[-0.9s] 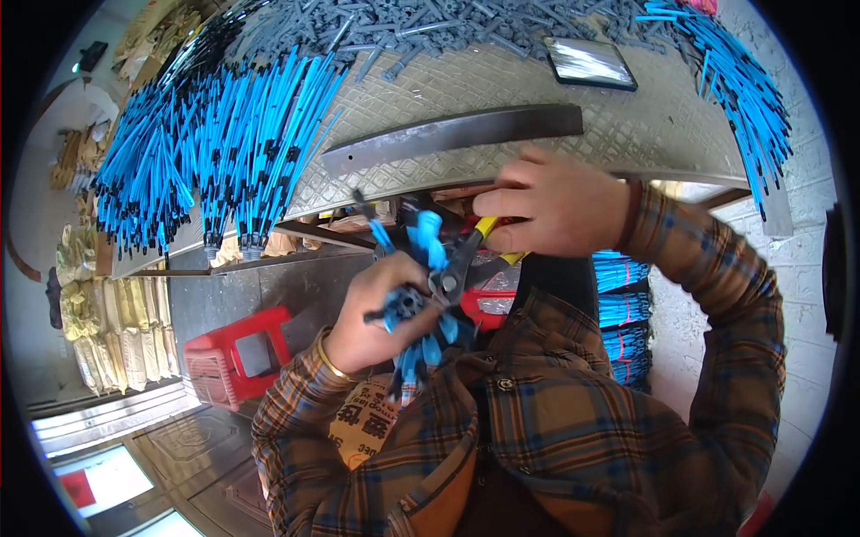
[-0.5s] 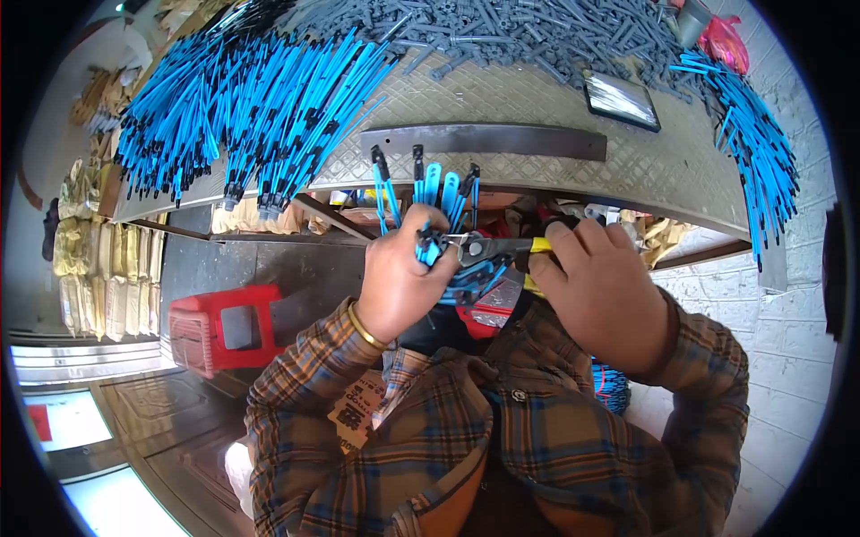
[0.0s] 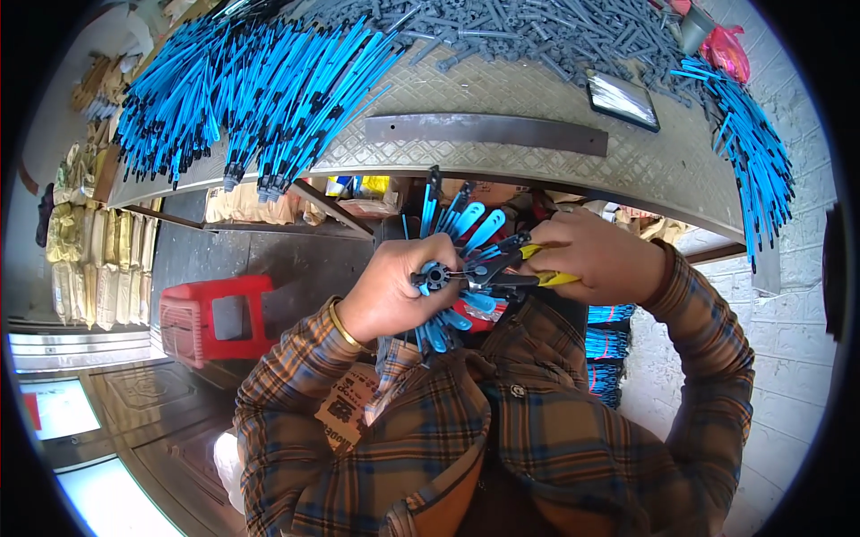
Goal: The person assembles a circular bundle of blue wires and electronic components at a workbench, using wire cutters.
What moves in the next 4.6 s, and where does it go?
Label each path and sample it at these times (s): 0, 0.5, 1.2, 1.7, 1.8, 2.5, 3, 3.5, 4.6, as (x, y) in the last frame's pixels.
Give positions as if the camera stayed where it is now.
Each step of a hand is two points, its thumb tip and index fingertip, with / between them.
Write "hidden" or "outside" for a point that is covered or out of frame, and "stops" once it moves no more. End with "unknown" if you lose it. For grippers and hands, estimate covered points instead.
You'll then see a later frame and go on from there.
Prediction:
bundle of blue ribs with black hub: (438, 275) (419, 281) (410, 270) (411, 276) (408, 275) (410, 281) (415, 277) (407, 260) (416, 264)
yellow-handled wire cutters: (513, 268) (467, 253) (485, 250) (483, 252) (481, 252) (480, 306) (483, 307) (483, 273) (491, 302)
left hand: (454, 285)/(448, 273) (441, 286)/(431, 267) (432, 280)/(424, 258) (433, 283)/(423, 262) (430, 283)/(420, 262) (439, 315)/(442, 264) (443, 314)/(456, 266) (441, 299)/(445, 251) (444, 298)/(451, 253)
right hand: (554, 281)/(537, 268) (465, 291)/(462, 262) (514, 255)/(502, 234) (517, 252)/(510, 233) (517, 256)/(510, 237) (497, 318)/(503, 338) (513, 318)/(505, 332) (503, 292)/(486, 232) (515, 331)/(488, 287)

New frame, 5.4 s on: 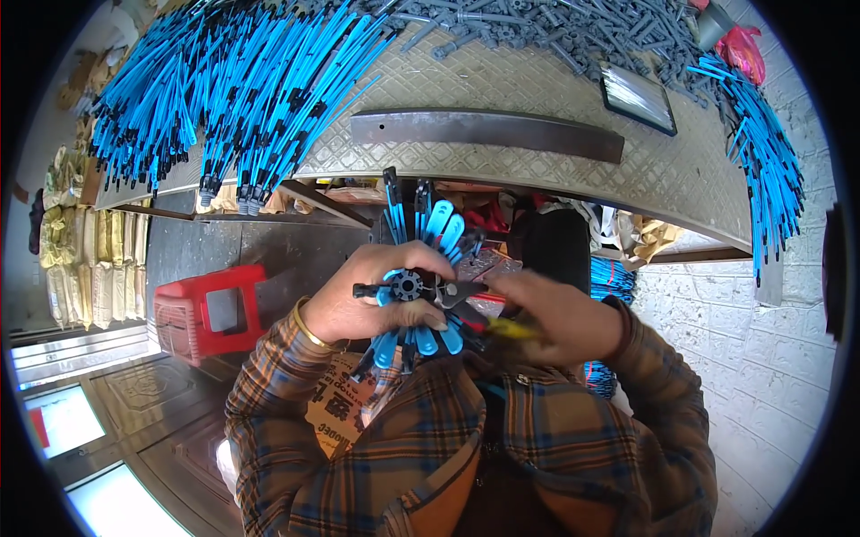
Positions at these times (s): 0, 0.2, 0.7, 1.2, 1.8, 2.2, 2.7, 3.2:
bundle of blue ribs with black hub: (407, 286) (419, 287) (420, 298) (427, 312) (421, 313) (413, 323) (431, 295) (432, 273)
yellow-handled wire cutters: (486, 309) (498, 324) (493, 322) (501, 329) (500, 328) (483, 348) (513, 307) (696, 210)
left hand: (440, 330)/(451, 277) (445, 330)/(455, 282) (444, 343)/(467, 283) (451, 359)/(479, 298) (444, 359)/(472, 299) (431, 362)/(465, 311) (451, 331)/(468, 287) (442, 305)/(446, 260)
right hand: (518, 351)/(491, 297) (521, 345)/(486, 306) (523, 348)/(494, 310) (542, 338)/(523, 348) (536, 338)/(527, 350) (513, 361)/(502, 375) (541, 335)/(528, 313) (688, 245)/(699, 224)

